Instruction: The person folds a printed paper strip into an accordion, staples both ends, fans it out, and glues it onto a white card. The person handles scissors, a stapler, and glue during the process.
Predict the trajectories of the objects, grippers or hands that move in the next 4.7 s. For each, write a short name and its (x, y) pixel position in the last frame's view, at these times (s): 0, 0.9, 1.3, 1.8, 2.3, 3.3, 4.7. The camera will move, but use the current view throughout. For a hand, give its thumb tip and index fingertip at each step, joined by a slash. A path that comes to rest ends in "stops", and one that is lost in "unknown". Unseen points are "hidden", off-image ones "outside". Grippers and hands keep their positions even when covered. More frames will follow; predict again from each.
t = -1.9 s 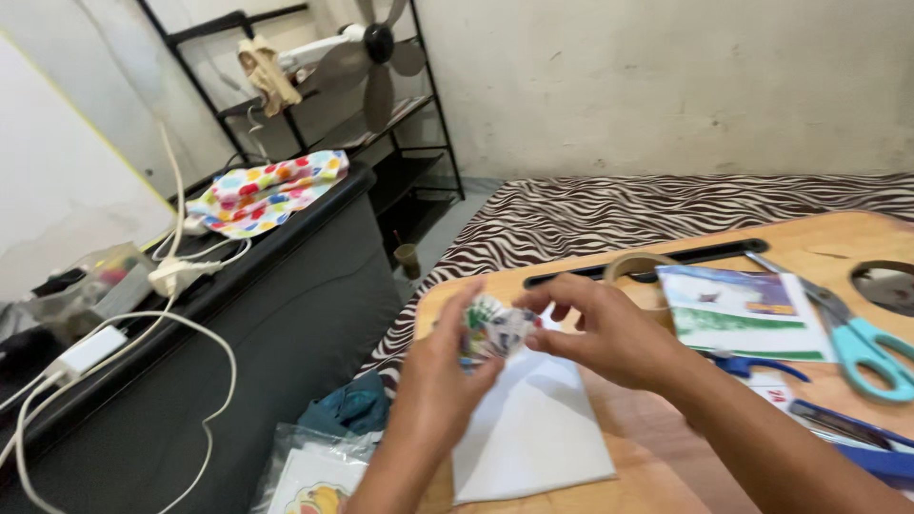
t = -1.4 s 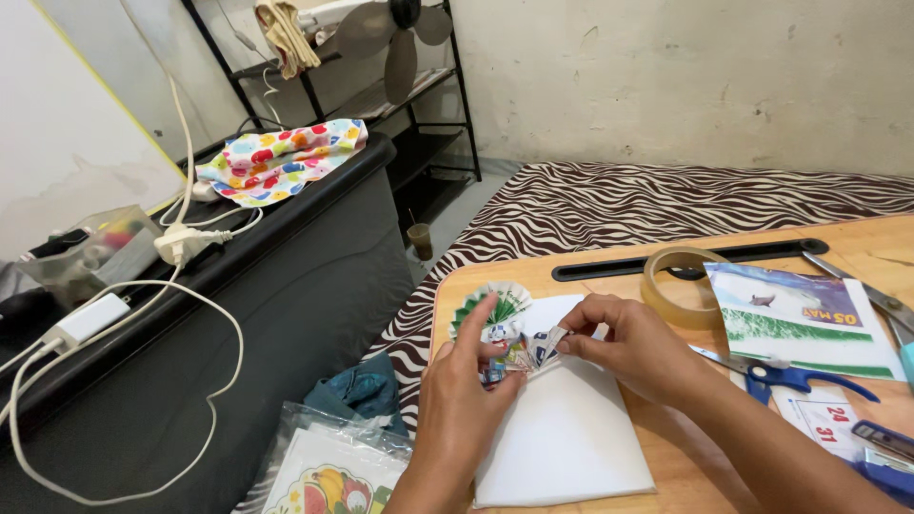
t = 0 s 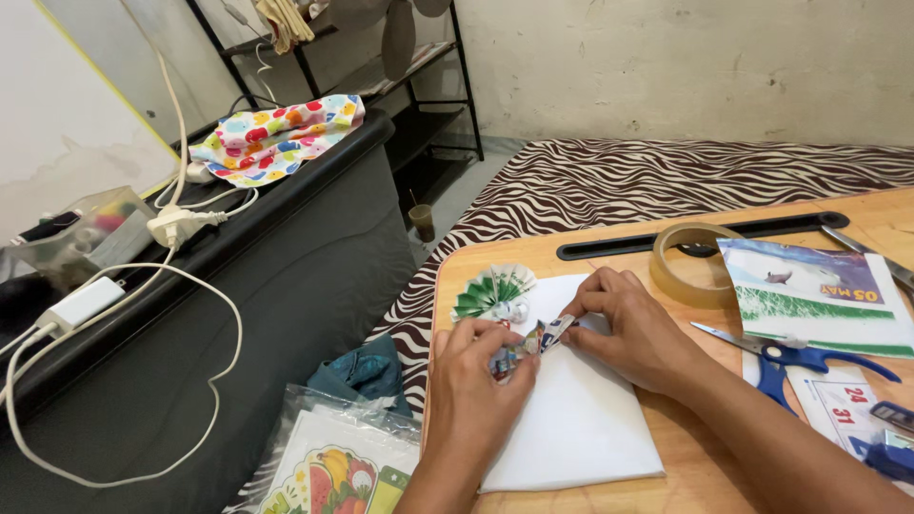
multicolored pleated paper fan: (528, 344) (533, 342) (532, 342) (527, 341) (528, 339) (536, 338) (566, 349)
blue stapler: (890, 440) (890, 440) (890, 440) (890, 440) (890, 440) (890, 440) outside
calendar paper strip with printed numbers: (840, 407) (840, 407) (840, 407) (840, 407) (840, 407) (840, 407) outside
left hand: (531, 364)/(514, 341) (528, 364)/(513, 343) (536, 370)/(515, 333) (491, 333)/(471, 303) (519, 336)/(507, 311) (514, 323)/(503, 302) outside
right hand: (566, 338)/(569, 323) (566, 345)/(568, 320) (568, 341)/(566, 316) (586, 302)/(576, 270) (563, 328)/(548, 295) (577, 320)/(566, 285) outside

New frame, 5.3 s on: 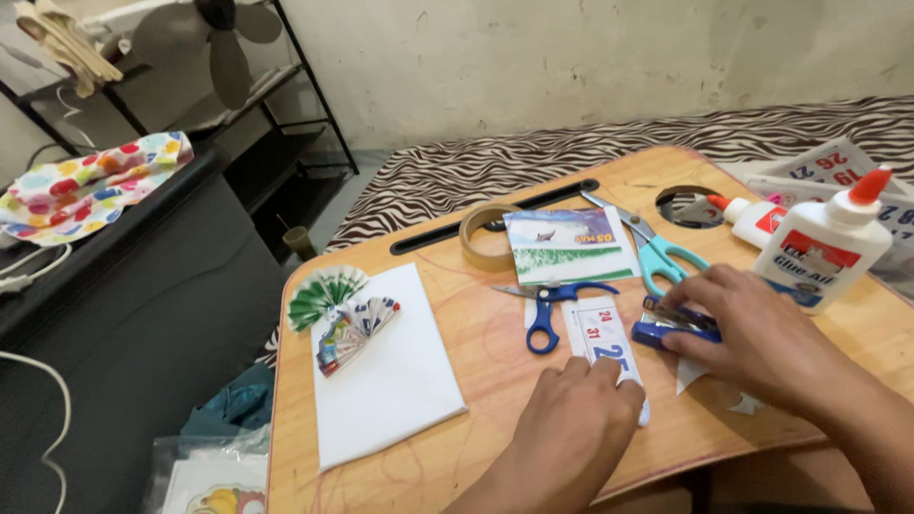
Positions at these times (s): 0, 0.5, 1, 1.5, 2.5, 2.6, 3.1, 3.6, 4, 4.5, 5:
blue stapler: (674, 328) (664, 334) (649, 342) stops
calendar paper strip with printed numbers: (604, 351) (561, 326) (456, 381) (442, 384) (533, 328) (528, 326) (531, 319) (525, 311) (508, 334) (462, 384) (533, 415)
left hand: (618, 420)/(618, 408) (516, 287)/(518, 285) (422, 352)/(426, 348) (379, 379)/(381, 375) (407, 441)/(430, 410) (414, 434)/(430, 407) (465, 404)/(483, 365) (479, 391)/(487, 385) (451, 334)/(445, 317) (418, 387)/(383, 360) (512, 460)/(501, 428)
right hand: (668, 342)/(672, 301) (571, 317)/(575, 322) (481, 370)/(481, 371) (508, 369)/(502, 363) (586, 325)/(578, 318) (585, 324)/(576, 316) (586, 317)/(579, 308) (582, 312)/(577, 302) (574, 330)/(565, 320) (515, 424)/(508, 378) (589, 444)/(576, 421)

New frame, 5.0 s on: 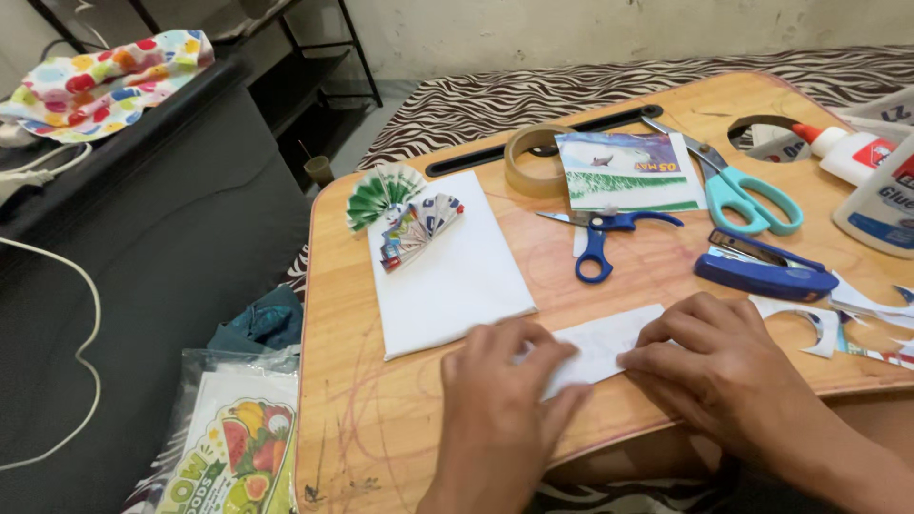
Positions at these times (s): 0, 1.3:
left hand: (573, 390)/(565, 357) (551, 369)/(528, 367)
right hand: (646, 385)/(634, 361) (636, 361)/(660, 350)

